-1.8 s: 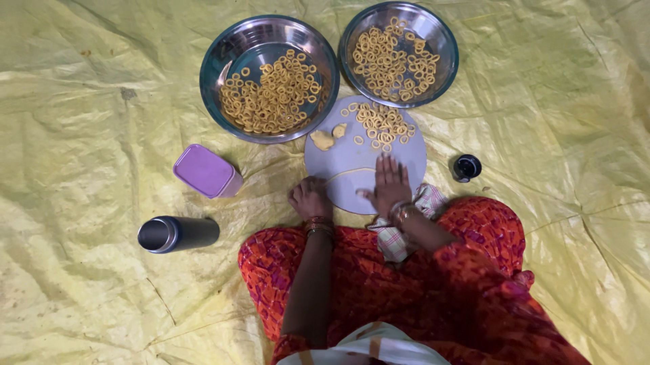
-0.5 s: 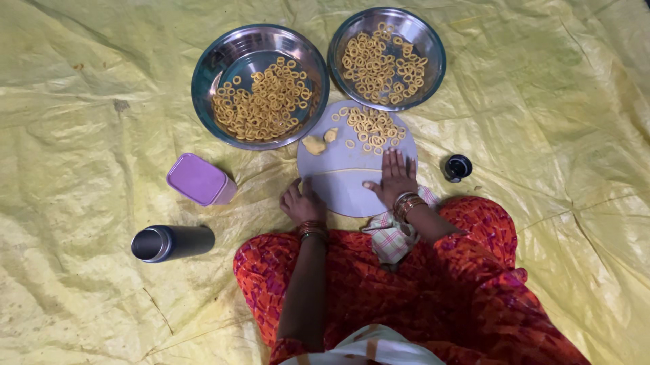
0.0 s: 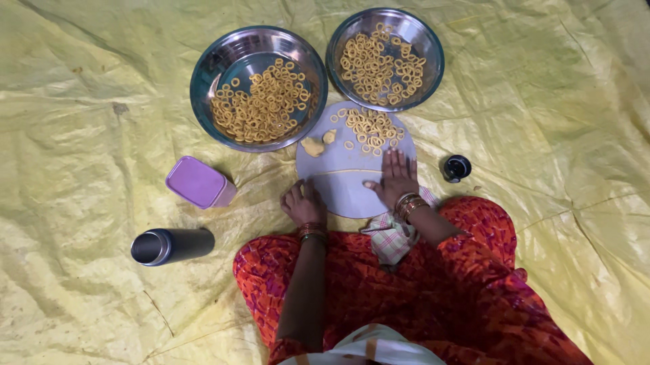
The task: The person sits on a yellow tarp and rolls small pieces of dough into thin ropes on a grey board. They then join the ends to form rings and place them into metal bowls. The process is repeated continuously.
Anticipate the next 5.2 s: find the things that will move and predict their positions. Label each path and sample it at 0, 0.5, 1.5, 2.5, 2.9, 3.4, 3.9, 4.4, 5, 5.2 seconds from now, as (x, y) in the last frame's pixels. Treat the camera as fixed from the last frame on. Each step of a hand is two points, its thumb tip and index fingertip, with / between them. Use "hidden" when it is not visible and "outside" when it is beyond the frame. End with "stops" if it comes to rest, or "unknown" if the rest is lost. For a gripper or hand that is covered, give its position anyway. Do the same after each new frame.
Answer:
long thin dough rope: (353, 170) (353, 165) (356, 169) (363, 175) (359, 173) (361, 172) (361, 175) (350, 216) (356, 207) (360, 209)
left hand: (314, 191)/(310, 179) (315, 190)/(311, 180) (316, 189)/(310, 180) (318, 191)/(312, 182) (322, 192)/(315, 179) (320, 189)/(318, 178) (322, 182)/(323, 179) (344, 223)/(343, 216) (348, 223)/(350, 219) (343, 218)/(342, 206)
right hand: (365, 182)/(386, 152) (361, 184)/(383, 153) (372, 192)/(392, 161) (382, 207)/(399, 174) (378, 198)/(399, 168) (395, 184)/(418, 158) (399, 183)/(398, 171) (365, 218)/(363, 213) (372, 203)/(365, 196) (371, 217)/(367, 211)

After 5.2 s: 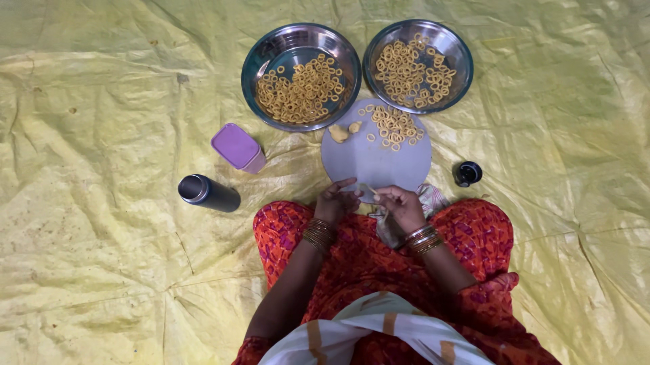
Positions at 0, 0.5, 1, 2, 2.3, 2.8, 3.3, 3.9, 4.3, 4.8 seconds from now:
long thin dough rope: (371, 190) (367, 199) (372, 205) (363, 171) (366, 168) (368, 159) (378, 174) (364, 188) (361, 195) (369, 195)
left hand: (354, 195)/(355, 185) (363, 198)/(365, 187) (364, 199)/(376, 183) (349, 197)/(349, 180) (349, 184)/(344, 173) (357, 163)/(359, 153) (355, 165)/(357, 164) (353, 182)/(355, 176) (355, 182)/(354, 170) (359, 186)/(366, 174)
right hand: (378, 198)/(376, 192) (376, 205)/(371, 202) (379, 204)/(373, 206) (363, 186)/(357, 189) (374, 164)/(369, 166) (380, 153)/(373, 152) (376, 177)/(377, 167) (372, 191)/(366, 184) (370, 193)/(368, 187) (373, 190)/(367, 192)

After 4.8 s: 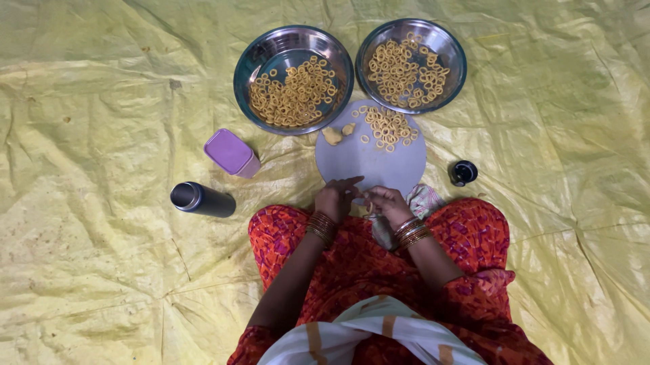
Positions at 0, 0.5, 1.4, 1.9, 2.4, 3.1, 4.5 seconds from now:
long thin dough rope: (366, 201) (364, 181) (357, 183) (365, 185) (360, 187) (360, 178) (377, 184)
left hand: (354, 192)/(361, 180) (349, 188)/(346, 177) (348, 187)/(346, 173) (341, 184)/(347, 174) (343, 188)/(348, 184) (353, 196)/(352, 184) (358, 192)/(359, 174)
right hand: (369, 195)/(363, 197) (369, 175)/(370, 173) (362, 179)/(355, 176) (384, 149)/(383, 135) (372, 190)/(373, 186) (372, 180)/(368, 179) (383, 186)/(380, 182)

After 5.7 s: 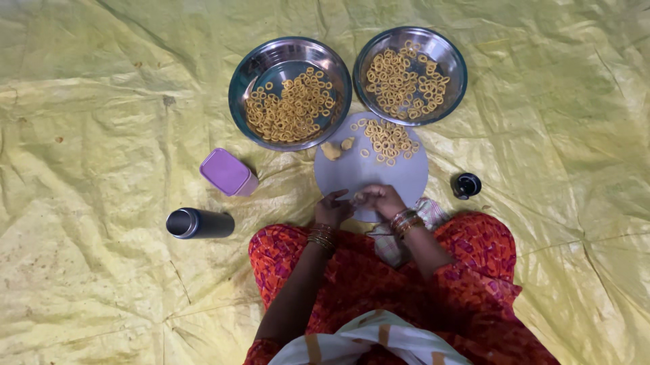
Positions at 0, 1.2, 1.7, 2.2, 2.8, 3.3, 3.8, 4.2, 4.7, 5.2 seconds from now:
small piece of yellow dough: (347, 143) (377, 187) (372, 194) (366, 200) (363, 194) (362, 198) (361, 189) (360, 182) (360, 176) (368, 195)
left hand: (349, 202)/(347, 192) (342, 207)/(340, 202) (343, 202)/(340, 199) (340, 204)/(338, 202) (337, 205)/(334, 199) (339, 206)/(336, 199) stops
right hand: (364, 195)/(359, 194) (369, 209)/(377, 188) (348, 201)/(359, 164) (367, 213)/(372, 187) (357, 204)/(369, 182) (357, 211)/(367, 184) (349, 190)/(364, 166) (351, 208)/(361, 184) (352, 193)/(365, 168) (362, 221)/(358, 207)

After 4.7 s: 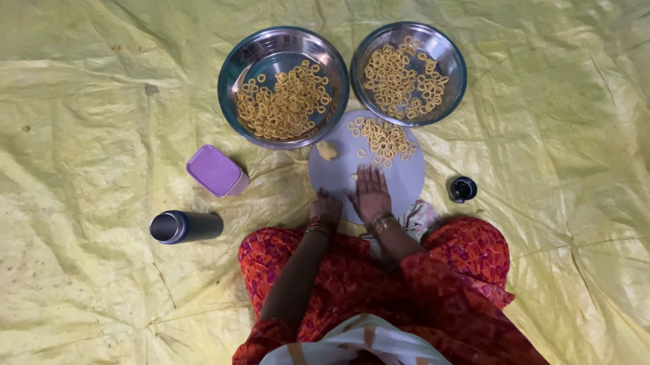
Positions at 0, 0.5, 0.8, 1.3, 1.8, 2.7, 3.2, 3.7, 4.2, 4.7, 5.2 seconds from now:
small piece of yellow dough: (357, 176) (365, 196) (363, 195) (367, 196) (384, 193) (373, 188) (365, 184) (363, 182) (356, 182) hidden hidden
left hand: (334, 205)/(331, 199) (334, 203)/(333, 201) (339, 209)/(334, 201) (360, 207)/(357, 200) (345, 148)/(352, 141) (341, 188)/(334, 178) (332, 209)/(334, 185) (332, 198)/(332, 191) stops
right hand: (348, 193)/(363, 168) (357, 223)/(353, 208) (366, 201)/(367, 192) (370, 201)/(369, 192) (383, 189)/(387, 180) (372, 191)/(373, 187) (356, 198)/(372, 174) (353, 196)/(369, 171) (352, 182)/(364, 158) (346, 187)/(359, 163) (345, 191)/(357, 166)

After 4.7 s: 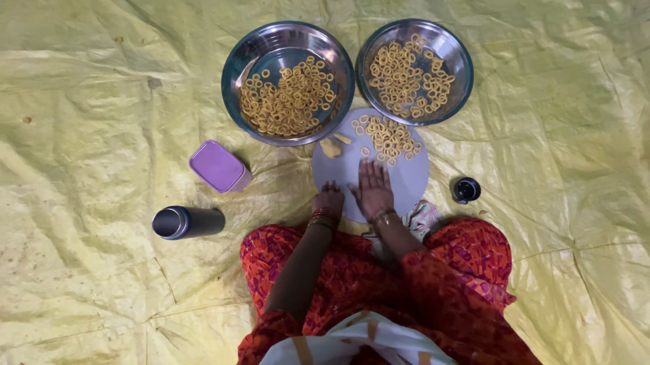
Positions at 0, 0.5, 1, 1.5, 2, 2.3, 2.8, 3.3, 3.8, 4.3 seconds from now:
small piece of yellow dough: hidden hidden hidden (365, 176) (369, 173) (368, 181) (369, 181) (370, 176) (356, 189) (365, 191)
left hand: (337, 197)/(338, 189) (337, 194)/(337, 189) (332, 205)/(339, 184) (333, 201)/(339, 181) (334, 205)/(340, 181) (333, 206)/(340, 182) (333, 209)/(341, 182) (334, 208)/(341, 182) stops
right hand: (351, 187)/(364, 163) (350, 191)/(362, 165) (351, 205)/(360, 177) (356, 190)/(375, 168) (359, 187)/(381, 163) (359, 203)/(380, 177) (360, 197)/(381, 171) (360, 192)/(382, 170) (369, 197)/(366, 190) (376, 196)/(375, 191)

